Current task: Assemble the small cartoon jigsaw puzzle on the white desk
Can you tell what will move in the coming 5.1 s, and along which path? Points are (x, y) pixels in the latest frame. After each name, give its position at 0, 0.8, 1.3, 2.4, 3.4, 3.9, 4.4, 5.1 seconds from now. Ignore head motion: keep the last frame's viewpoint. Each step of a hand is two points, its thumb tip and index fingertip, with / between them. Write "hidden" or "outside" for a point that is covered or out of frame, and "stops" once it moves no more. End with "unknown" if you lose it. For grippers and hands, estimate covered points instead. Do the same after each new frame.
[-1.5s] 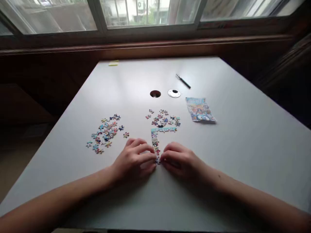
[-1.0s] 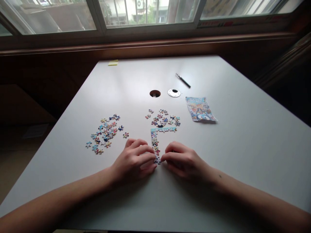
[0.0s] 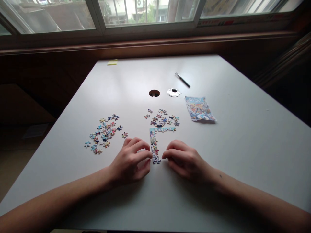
left hand: (149, 159)/(152, 159) (151, 161)/(153, 158) (151, 161)/(151, 158) (152, 161)/(151, 158) (152, 162)/(151, 158) (152, 162)/(151, 158) (142, 168)/(142, 165) (143, 174)/(141, 167)
right hand: (171, 158)/(164, 160) (170, 158)/(163, 157) (172, 156)/(164, 155) (171, 156)/(163, 154) (172, 156)/(162, 153) (172, 156)/(162, 153) (180, 149)/(194, 155) (180, 161)/(193, 161)

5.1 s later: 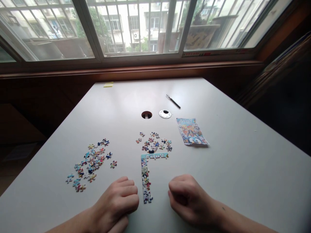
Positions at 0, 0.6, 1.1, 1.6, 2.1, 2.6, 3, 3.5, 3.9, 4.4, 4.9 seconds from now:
left hand: (129, 223)/(126, 214) (132, 222)/(125, 213) (130, 217)/(125, 211) (130, 217)/(124, 211) (128, 221)/(125, 213) (129, 218)/(126, 212) (132, 220)/(126, 212) (132, 221)/(128, 212) (128, 222)/(127, 213) (126, 220)/(128, 213) (131, 210)/(128, 211)
right hand: (173, 199)/(186, 201) (173, 200)/(186, 202) (174, 198)/(187, 201) (174, 197)/(187, 202) (174, 198)/(186, 201) (174, 200)/(186, 201) (175, 200)/(186, 202) (172, 198)/(185, 202) (161, 148)/(162, 150) (158, 141)/(155, 143) (158, 141)/(154, 142)

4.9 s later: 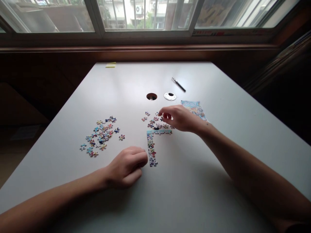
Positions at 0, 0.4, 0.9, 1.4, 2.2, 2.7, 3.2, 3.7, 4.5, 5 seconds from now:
blue and yellow puzzle piece: (162, 117) (142, 146) (149, 153) (154, 167) stops
left hand: (140, 169)/(139, 169) (142, 150)/(142, 147) (148, 160)/(148, 150) (146, 162)/(153, 161) (150, 169)/(154, 167) (150, 169)/(155, 169) (149, 170)/(154, 168) (148, 168)/(155, 166) stops
right hand: (164, 119)/(160, 119) (144, 149)/(144, 147) (153, 157)/(151, 156) (159, 170)/(158, 166) (160, 170)/(157, 167) (161, 166)/(156, 166) (162, 167)/(156, 165) (171, 151)/(168, 153) (170, 154)/(167, 155) (170, 153)/(168, 155)

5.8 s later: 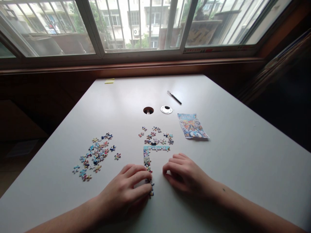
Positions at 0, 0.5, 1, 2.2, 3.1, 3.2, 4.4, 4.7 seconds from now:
right hand: (169, 174)/(167, 176) (169, 174)/(166, 176) (169, 174)/(166, 176) (169, 174)/(167, 176) (169, 174)/(166, 176) (169, 174)/(166, 176) (145, 127)/(143, 127) (143, 126)/(142, 125)

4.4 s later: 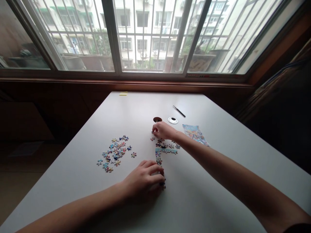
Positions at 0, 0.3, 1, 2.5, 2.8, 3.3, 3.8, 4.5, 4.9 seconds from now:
dark multicolored puzzle piece: (153, 133) (154, 131) hidden (167, 186) (166, 188) (166, 188) stops
right hand: (155, 133)/(153, 133) (155, 132)/(153, 131) (175, 181)/(171, 186) (174, 189)/(171, 193) (173, 191)/(172, 197) (173, 193)/(168, 195) stops

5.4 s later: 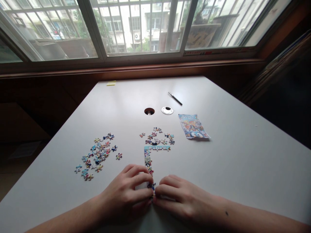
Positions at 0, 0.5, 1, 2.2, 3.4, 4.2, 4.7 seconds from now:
right hand: (164, 205)/(155, 202) (166, 207)/(159, 203) (167, 206)/(155, 201) (168, 202)/(155, 198) (169, 203)/(156, 199) (180, 141)/(176, 137) (178, 145)/(174, 142)

